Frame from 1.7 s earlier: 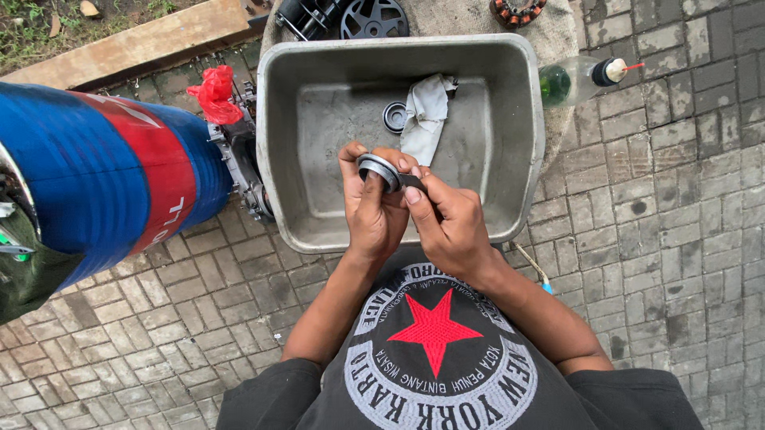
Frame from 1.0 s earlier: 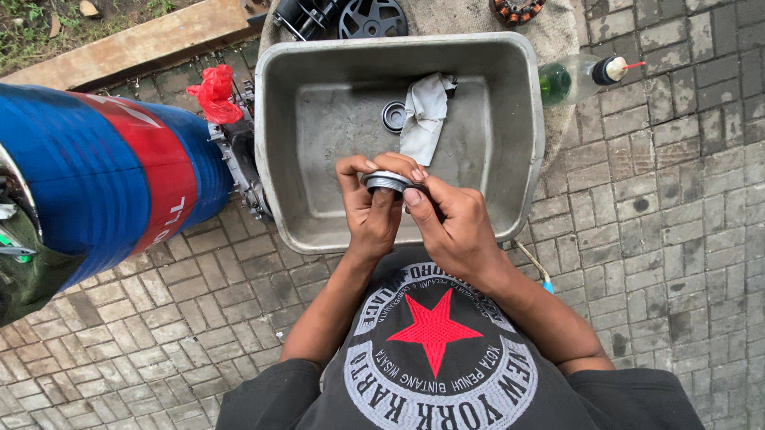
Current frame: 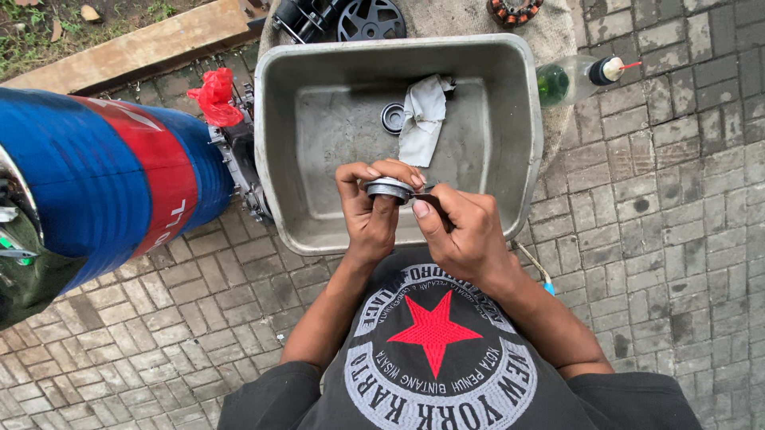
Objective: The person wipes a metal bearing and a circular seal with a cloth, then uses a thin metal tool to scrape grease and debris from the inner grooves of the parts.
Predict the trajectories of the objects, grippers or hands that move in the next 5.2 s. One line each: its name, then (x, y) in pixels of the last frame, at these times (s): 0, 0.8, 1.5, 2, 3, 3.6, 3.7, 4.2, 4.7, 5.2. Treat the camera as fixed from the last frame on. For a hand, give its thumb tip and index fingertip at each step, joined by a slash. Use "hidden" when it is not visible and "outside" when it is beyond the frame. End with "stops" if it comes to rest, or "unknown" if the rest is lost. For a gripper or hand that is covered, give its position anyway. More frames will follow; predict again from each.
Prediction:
left hand: (389, 189)/(374, 179) (390, 188)/(377, 177) (385, 182)/(372, 167) (389, 183)/(374, 172) (387, 174)/(374, 164) (389, 177)/(376, 166) (390, 176)/(376, 164) (393, 176)/(382, 162) stops
right hand: (420, 198)/(438, 225) (419, 192)/(436, 223) (423, 187)/(446, 224) (416, 190)/(440, 219) (414, 182)/(440, 211) (416, 191)/(440, 211) (417, 189)/(441, 208) (416, 189)/(443, 206) (417, 191)/(446, 209) (418, 189)/(449, 210)

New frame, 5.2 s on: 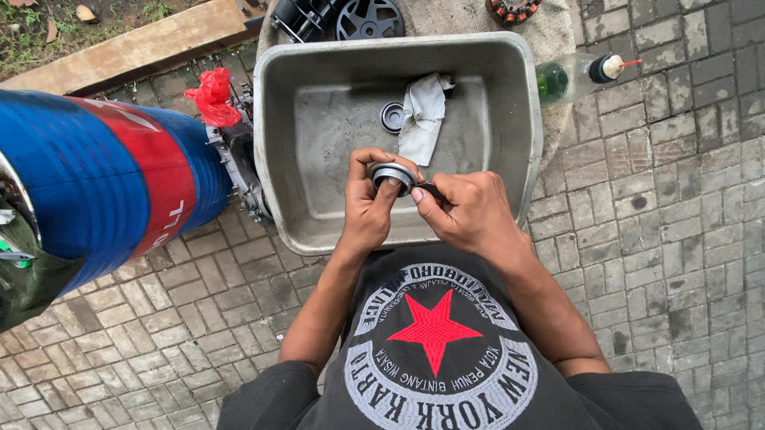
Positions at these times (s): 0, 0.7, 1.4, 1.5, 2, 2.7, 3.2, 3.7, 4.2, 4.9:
round silver metal cap: (392, 176) (398, 178) (367, 165) (364, 168) (376, 187) (414, 197) (397, 187) (394, 188) (386, 187) (384, 187)
white cloth rag: (422, 117) (422, 117) (422, 117) (422, 117) (422, 117) (422, 117) (422, 117) (424, 144) (402, 180) (398, 190)
thin flat metal blade: (428, 188) (436, 193) (441, 143) (436, 139) (439, 150) (442, 165) (478, 155) (483, 153) (490, 151) (490, 151)
left hand: (397, 177)/(388, 161) (402, 176)/(392, 160) (361, 162)/(360, 151) (352, 162)/(361, 158) (361, 178)/(378, 174) (397, 188)/(410, 175) (385, 175)/(395, 168) (378, 186)/(388, 173) (387, 197)/(378, 187) (391, 204)/(377, 197)
right hand: (418, 189)/(450, 210) (424, 190)/(458, 212) (445, 146)/(453, 165) (435, 144)/(438, 146) (449, 169)/(450, 158) (435, 171)/(435, 166) (452, 149)/(458, 150) (424, 162)/(425, 141) (404, 197)/(405, 190) (413, 177)/(418, 181)

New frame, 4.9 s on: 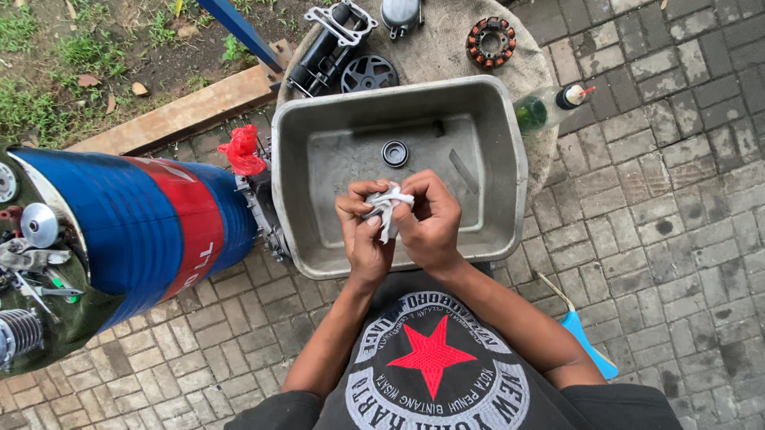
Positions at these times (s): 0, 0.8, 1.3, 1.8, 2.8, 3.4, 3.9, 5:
round silver metal cap: (374, 205) (369, 202) (371, 209) (381, 208) (385, 213) (385, 218) (388, 222) (383, 214)
white cloth rag: (387, 208) (411, 187) (395, 213) (414, 218) (416, 227) (423, 232) stops
left hand: (379, 218)/(367, 213) (354, 214)/(353, 207) (365, 219)/(360, 211) (362, 215)/(362, 206) (368, 220)/(370, 212) (366, 230)/(365, 220) (385, 243)/(378, 232) (372, 229)/(366, 220)
right hand: (398, 195)/(403, 198) (420, 175)/(431, 182) (387, 221)/(385, 214) (408, 208)/(403, 206) (394, 216)/(398, 217) (403, 225)/(410, 222) (412, 222)/(407, 220) (411, 217)/(411, 220)

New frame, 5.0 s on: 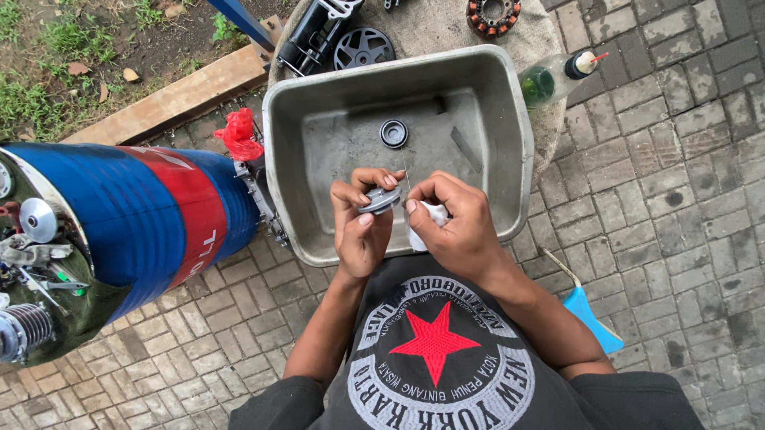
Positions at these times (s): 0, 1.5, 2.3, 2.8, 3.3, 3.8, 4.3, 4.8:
round silver metal cap: (380, 199) (388, 203) (377, 189) (378, 187) (390, 195) (403, 197) (415, 206) (392, 213)
white cloth rag: (427, 222) (426, 232) (431, 231) (446, 224) (425, 230) (459, 217) (468, 200) (457, 124)
left hand: (369, 216)/(363, 206) (380, 219)/(373, 209) (357, 190)/(360, 178) (363, 185)/(359, 173) (383, 191)/(370, 181) (394, 192)/(383, 182) (408, 194)/(405, 179) (389, 203)/(388, 182)
right hand: (410, 201)/(410, 205) (412, 205)/(414, 209) (418, 207)/(421, 210) (426, 203)/(431, 198) (409, 207)/(409, 215) (444, 201)/(453, 170) (478, 186)/(488, 183) (459, 129)/(459, 115)

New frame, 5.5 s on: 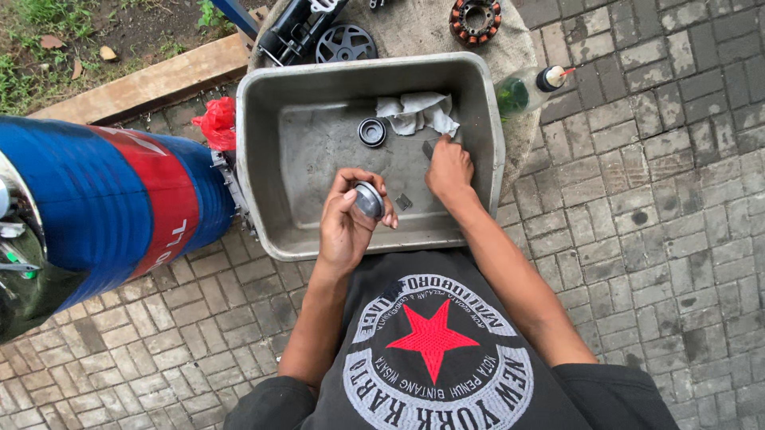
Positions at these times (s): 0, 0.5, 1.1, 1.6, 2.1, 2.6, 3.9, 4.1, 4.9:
round silver metal cap: (367, 199) (372, 207) (376, 203) stops
thin flat metal blade: (429, 150) (419, 173) (429, 208) (407, 227) stops
left hand: (352, 192)/(367, 176) (356, 203)/(371, 186) (364, 208)/(375, 191) (362, 218)/(373, 200) (356, 213)/(366, 196) (355, 200)/(364, 182) (353, 197)/(359, 183) (355, 199)/(361, 186) (357, 197)/(364, 186)
right hand: (436, 168)/(448, 142) (428, 180)/(428, 179) (417, 218)/(417, 178) (419, 232)/(409, 227) (412, 232)/(407, 230) (411, 233)/(408, 230) (405, 231)/(407, 230) (408, 235)/(409, 234) (414, 236)/(414, 236)

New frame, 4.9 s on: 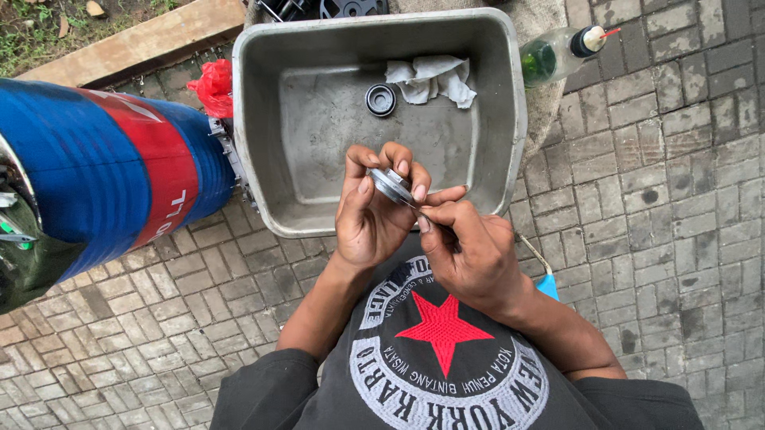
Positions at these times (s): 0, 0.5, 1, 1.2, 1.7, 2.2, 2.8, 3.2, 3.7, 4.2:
left hand: (368, 176)/(376, 163) (368, 183)/(370, 166) (368, 186)/(372, 168) (368, 186)/(373, 168) (370, 187)/(374, 169) (371, 192)/(373, 175) (373, 190)/(377, 173) (374, 186)/(378, 169) (381, 195)/(383, 178) (375, 189)/(375, 172)
right hand: (428, 220)/(428, 220) (423, 218)/(419, 219) (419, 217)/(415, 220) (420, 218)/(416, 221) (419, 220)/(420, 223) (416, 216)/(409, 217) (419, 215)/(415, 218) (415, 212)/(414, 216) (417, 214)/(417, 218) (417, 207)/(413, 214)

